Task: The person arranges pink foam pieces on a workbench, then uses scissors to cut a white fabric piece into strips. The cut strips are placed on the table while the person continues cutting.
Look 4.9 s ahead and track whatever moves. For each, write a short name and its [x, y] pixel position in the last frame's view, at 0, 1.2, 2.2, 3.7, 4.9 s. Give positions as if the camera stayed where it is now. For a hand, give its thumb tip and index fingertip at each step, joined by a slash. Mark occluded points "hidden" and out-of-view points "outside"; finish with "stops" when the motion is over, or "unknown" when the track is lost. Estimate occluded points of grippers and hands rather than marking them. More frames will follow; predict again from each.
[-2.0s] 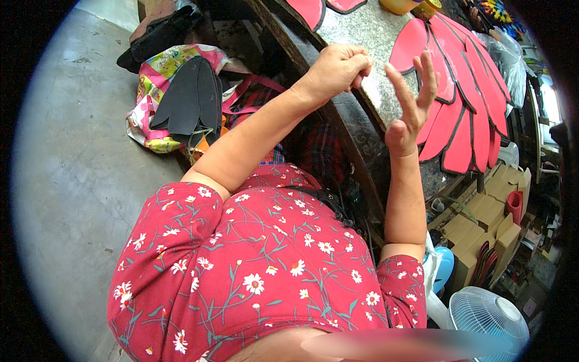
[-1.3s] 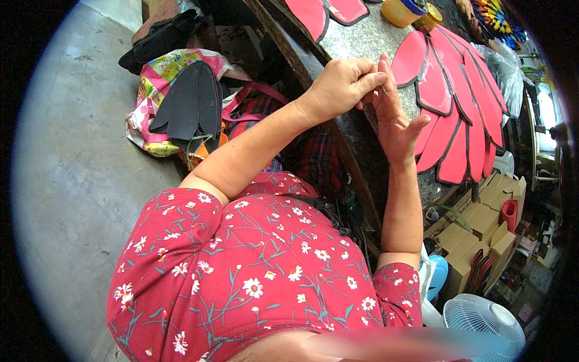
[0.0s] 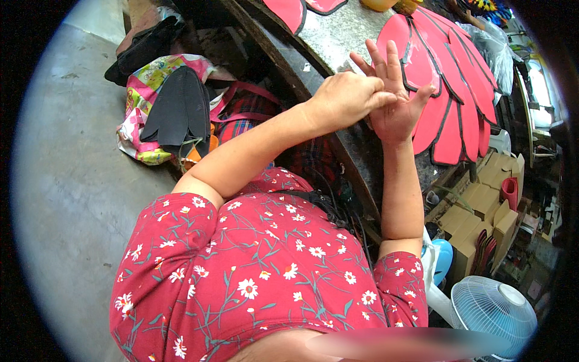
left hand: [392, 97]/[373, 96] [379, 69]/[374, 79] [334, 35]/[341, 48] [358, 75]/[351, 70] [332, 80]/[324, 78]
right hand: [445, 91]/[387, 41] [436, 95]/[373, 43] [383, 111]/[362, 60] [373, 81]/[407, 41] [403, 90]/[423, 68]

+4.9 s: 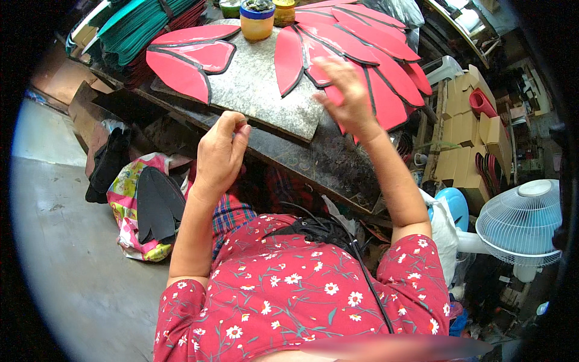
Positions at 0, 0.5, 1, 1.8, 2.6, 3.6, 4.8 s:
pink three-lobed foam piece: [378, 91] [372, 93] [351, 114] [364, 111] [349, 96] [339, 112] [339, 112]
pink three-lobed foam piece: [413, 80] [413, 80] [413, 80] [413, 80] [413, 80] [413, 80] [399, 89]
left hand: [248, 126]/[242, 128] [278, 131]/[270, 133] [291, 158]/[282, 161] [356, 141]/[364, 125] [329, 164]/[329, 159] [269, 103]/[265, 107] [260, 97]/[257, 102]
right hand: [313, 94]/[316, 63] [404, 91]/[412, 79] [384, 141]/[379, 129] [380, 148]/[376, 128] [386, 152]/[387, 130] [419, 108]/[420, 108] [379, 83]/[374, 78]

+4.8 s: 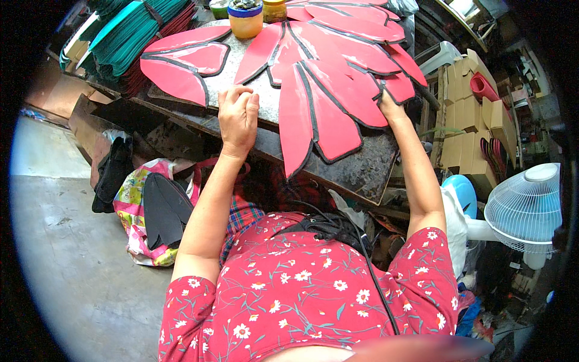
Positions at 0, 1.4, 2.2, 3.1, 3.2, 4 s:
pink three-lobed foam piece: [398, 77] [365, 24] [421, 63] [199, 67] stops
left hand: [257, 95]/[254, 101] [356, 47]/[354, 7] [382, 112]/[395, 75] [248, 55]/[205, 24] [287, 65]/[257, 22] [323, 46]/[318, 14]
right hand: [378, 72]/[372, 67] [357, 82]/[370, 76] [453, 87]/[448, 79] [396, 67]/[403, 62] [392, 64]/[399, 60] [370, 36]/[367, 26]

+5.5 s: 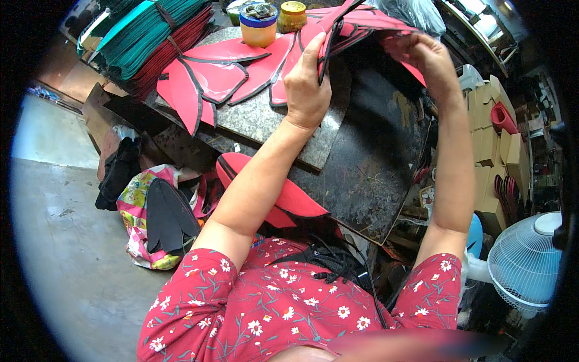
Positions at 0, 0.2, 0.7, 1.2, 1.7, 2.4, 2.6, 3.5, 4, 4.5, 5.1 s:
pink three-lobed foam piece: [289, 63] [289, 63] [292, 62] [306, 70] [310, 84] stops
pink three-lobed foam piece: [362, 16] [362, 16] [362, 16] [362, 16] [352, 17] [352, 13] [356, 13] [373, 47] stops
blue-handled scissors: hidden hidden hidden hidden hidden hidden hidden hidden [466, 230] [472, 201] [357, 104]
left hand: [325, 60]/[321, 34] [321, 60]/[316, 32] [328, 70]/[330, 41] [370, 115]/[368, 93] [356, 96]/[347, 88] [364, 106]/[363, 100] [364, 106]/[362, 101] [326, 69]/[333, 61] [320, 72]/[327, 65] [314, 74]/[318, 68] [267, 49]/[267, 40]
right hand: [406, 46]/[390, 41] [364, 76]/[367, 64] [391, 77]/[385, 77] [391, 29]/[391, 19] [335, 25]/[333, 3] [361, 15]/[356, 1] [367, 15]/[361, 1] [342, 181]/[347, 153] [463, 230]/[465, 234] [468, 204]/[475, 201] [347, 104]/[350, 90]

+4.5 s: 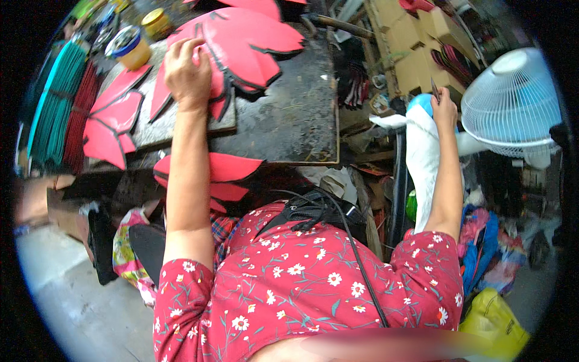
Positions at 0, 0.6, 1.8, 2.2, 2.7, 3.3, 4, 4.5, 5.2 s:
pink three-lobed foam piece: [204, 71] [204, 71] [145, 117] [143, 134] [115, 170] stops
blue-handled scissors: [436, 92] [259, 51] [286, 63] [270, 66] [275, 77] [275, 77] [275, 77] [309, 78] [314, 68]
white fabric piece: [421, 154] [421, 154] [421, 154] [421, 154] [421, 154] [407, 161] [211, 133] [215, 120] [176, 135]
left hand: [203, 48]/[203, 40] [146, 54]/[142, 47] [135, 155]/[127, 140] [163, 148]/[139, 133] [185, 129]/[174, 118] [216, 137]/[204, 122] [140, 116]/[130, 96] [113, 111]/[84, 103] [207, 162]/[190, 164]
right hand: [433, 96]/[439, 91] [248, 55]/[245, 41] [209, 69]/[203, 43] [300, 66]/[293, 49] [360, 88]/[362, 69] [425, 113]/[427, 106] [279, 33]/[272, 20] [330, 84]/[331, 66] [317, 79]/[319, 75]

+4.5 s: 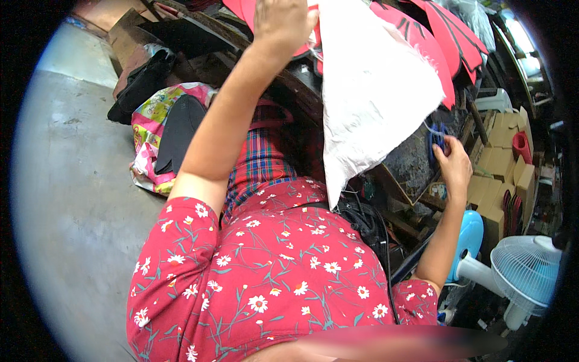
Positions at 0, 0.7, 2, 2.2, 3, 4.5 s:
blue-handled scissors: [437, 134] [456, 135] [402, 220] [405, 237] [412, 262] [403, 246]
white fabric piece: [371, 95] [372, 79] [380, 130] [379, 140] [376, 145] [379, 137]
left hand: [306, 2]/outside [336, 114]/[323, 102] [358, 193]/[351, 196] [356, 199]/[356, 198] [371, 203]/[377, 200] [377, 210]/[375, 212]
right hand: [437, 149]/[446, 139] [441, 140]/[441, 138] [402, 232]/[398, 228] [403, 255]/[399, 252] [407, 286]/[418, 269] [394, 267]/[406, 258]

